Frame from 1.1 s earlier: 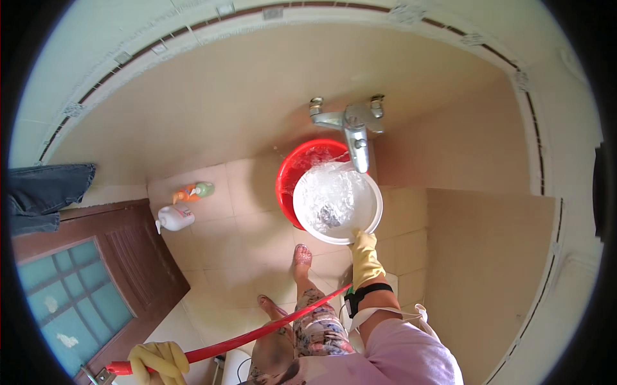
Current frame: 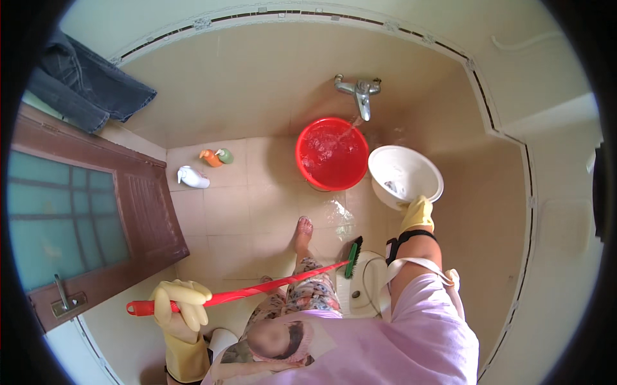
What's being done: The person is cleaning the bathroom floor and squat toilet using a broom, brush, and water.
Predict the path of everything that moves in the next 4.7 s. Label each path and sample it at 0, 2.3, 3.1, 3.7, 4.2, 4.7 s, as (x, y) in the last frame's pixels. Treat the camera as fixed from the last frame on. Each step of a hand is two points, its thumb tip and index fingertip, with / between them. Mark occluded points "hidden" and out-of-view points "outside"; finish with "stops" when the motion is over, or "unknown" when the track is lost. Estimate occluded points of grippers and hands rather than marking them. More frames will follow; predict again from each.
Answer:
white plastic basin: (405, 177) (466, 200) (429, 262) (358, 192) (344, 158) (342, 174)
red-handled broom with green head: (258, 289) (284, 262) (287, 277) (294, 252) (267, 244) (278, 237)
left hand: (162, 292)/(197, 308) (169, 241)/(161, 224) (97, 273)/(121, 301) (90, 274)/(121, 310) (114, 236)/(122, 259) (157, 218)/(140, 222)
right hand: (401, 206)/(414, 203) (493, 195)/(487, 203) (423, 282)/(427, 281) (363, 213)/(360, 216) (354, 174)/(360, 177) (349, 191)/(349, 195)

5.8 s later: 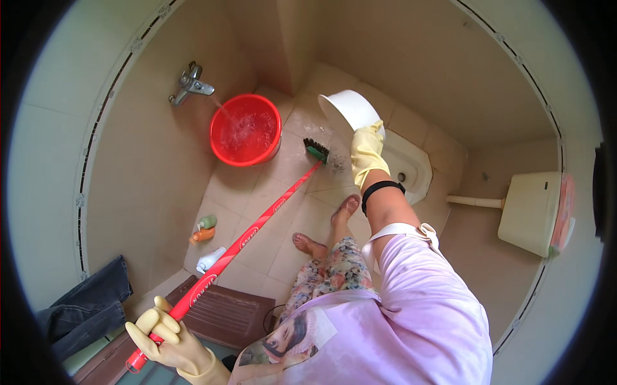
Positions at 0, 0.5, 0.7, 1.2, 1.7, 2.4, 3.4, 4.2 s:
white plastic basin: (351, 116) (411, 135) (420, 161) (446, 166) (432, 193) (442, 177) (337, 149) (266, 159)
red-handled broom with green head: (241, 243) (241, 205) (234, 170) outside outside outside (339, 18) (339, 18)
left hand: (158, 313)/(139, 314) (97, 245)/(145, 274) (76, 127)/(126, 187) outside outside outside (292, 166)/(288, 167) (216, 181)/(215, 187)
right hand: (371, 121)/(381, 132) (427, 144)/(422, 150) (431, 173)/(440, 181) (455, 185)/(460, 191) (438, 213)/(436, 223) (452, 201)/(451, 207) (380, 157)/(376, 158) (299, 154)/(300, 158)

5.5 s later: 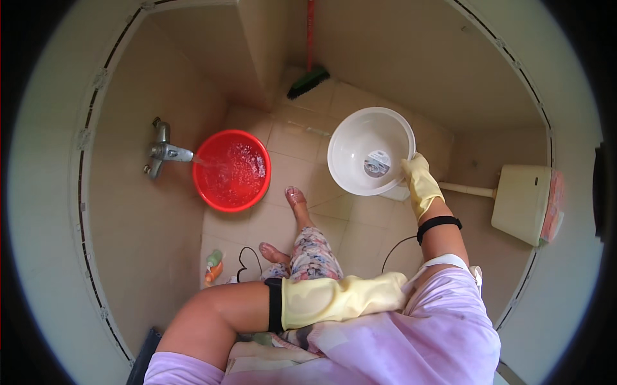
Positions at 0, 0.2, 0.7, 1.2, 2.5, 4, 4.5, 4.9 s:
white plastic basin: (371, 151) (366, 173) (340, 218) (352, 203) (237, 176) (389, 110) (262, 197) (246, 204)
left hand: (413, 304)/(418, 298) (385, 292)/(389, 291) (470, 314)/(484, 299) (430, 349)/(449, 346) (210, 186)/(206, 183) (438, 84)/(428, 82) (218, 194)/(221, 196) (209, 217)/(209, 217)
right hand: (404, 162)/(405, 158) (396, 184)/(399, 183) (366, 217)/(370, 212) (381, 195)/(385, 191) (265, 167)/(272, 166) (377, 142)/(371, 147) (295, 202)/(301, 199) (278, 198)/(280, 196)

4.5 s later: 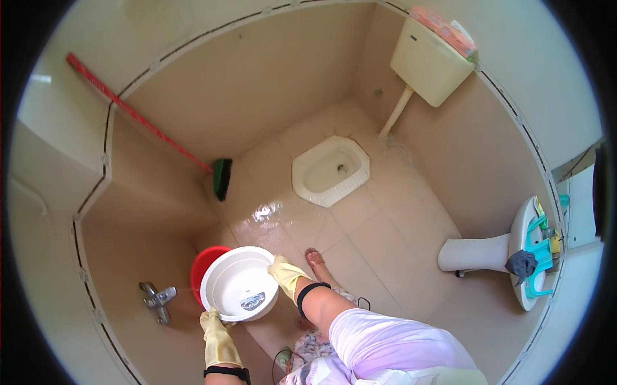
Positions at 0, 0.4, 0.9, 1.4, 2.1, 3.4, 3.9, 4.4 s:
white plastic basin: (240, 284) (242, 299) (236, 296) (234, 283) (247, 305) (260, 357) (299, 346) (445, 344)
left hand: (211, 306)/(215, 306) (230, 328)/(232, 329) (224, 319)/(227, 320) (241, 308)/(241, 312) (267, 329)/(266, 327) (296, 368)/(296, 365) (335, 350)/(333, 344) (453, 307)/(447, 305)
right hand: (264, 267)/(269, 261) (254, 275)/(256, 273) (235, 267)/(235, 267) (236, 259)/(239, 256) (230, 276)/(228, 271) (225, 340)/(226, 337) (254, 341)/(253, 338) (445, 367)/(443, 368)

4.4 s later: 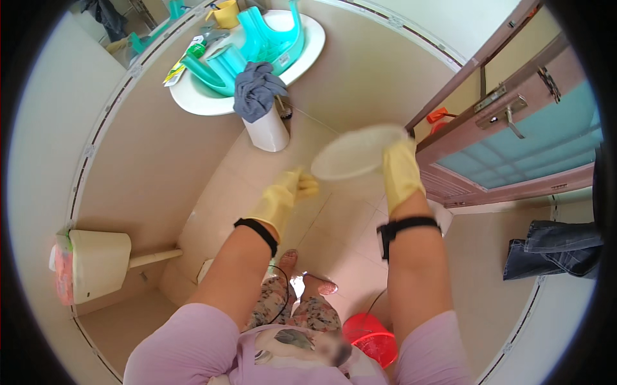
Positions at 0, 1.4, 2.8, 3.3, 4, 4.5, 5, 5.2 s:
white plastic basin: (359, 153) (383, 290) (377, 326) (358, 312) (369, 333) (383, 331) (371, 267) (349, 232)
left hand: (312, 174)/(311, 175) (282, 237)/(282, 234) (367, 335)/(362, 328) (367, 334)/(362, 329) (343, 317)/(335, 312) (278, 302)/(273, 297) (231, 324)/(231, 321) (230, 333)/(230, 331)
right hand: (389, 144)/(390, 140) (379, 308)/(380, 309) (378, 346)/(374, 343) (347, 344)/(346, 343) (358, 351)/(357, 350) (376, 351)/(380, 350) (390, 280)/(390, 271) (368, 249)/(380, 240)

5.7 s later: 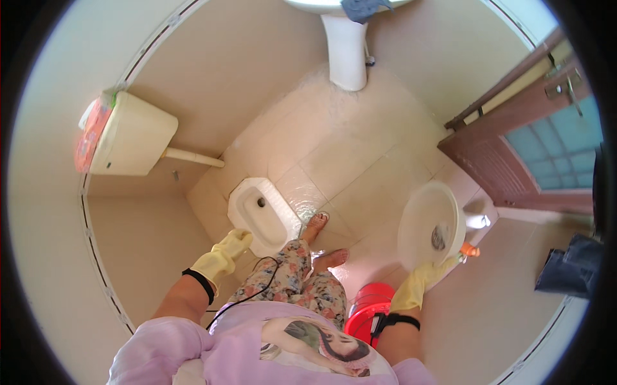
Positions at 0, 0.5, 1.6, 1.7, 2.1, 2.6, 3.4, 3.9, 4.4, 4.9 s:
white plastic basin: (431, 229) (385, 331) (372, 312) (376, 319) (396, 315) (418, 233) (344, 111) (368, 116) (236, 80) (290, 115)
left hand: (249, 238)/(247, 235) (270, 221)/(263, 216) (293, 220)/(284, 216) (296, 222)/(287, 218) (276, 227)/(271, 223) (218, 247)/(221, 246) (246, 306)/(250, 306) (317, 346)/(320, 344) (338, 361)/(340, 357) (361, 352)/(363, 349)
right hand: (437, 257)/(451, 255) (387, 345)/(388, 345) (356, 323)/(356, 323) (357, 326)/(357, 324) (378, 333)/(380, 332) (415, 268)/(424, 261) (369, 127)/(374, 122) (388, 120)/(390, 121) (232, 83)/(233, 85) (292, 101)/(293, 104)

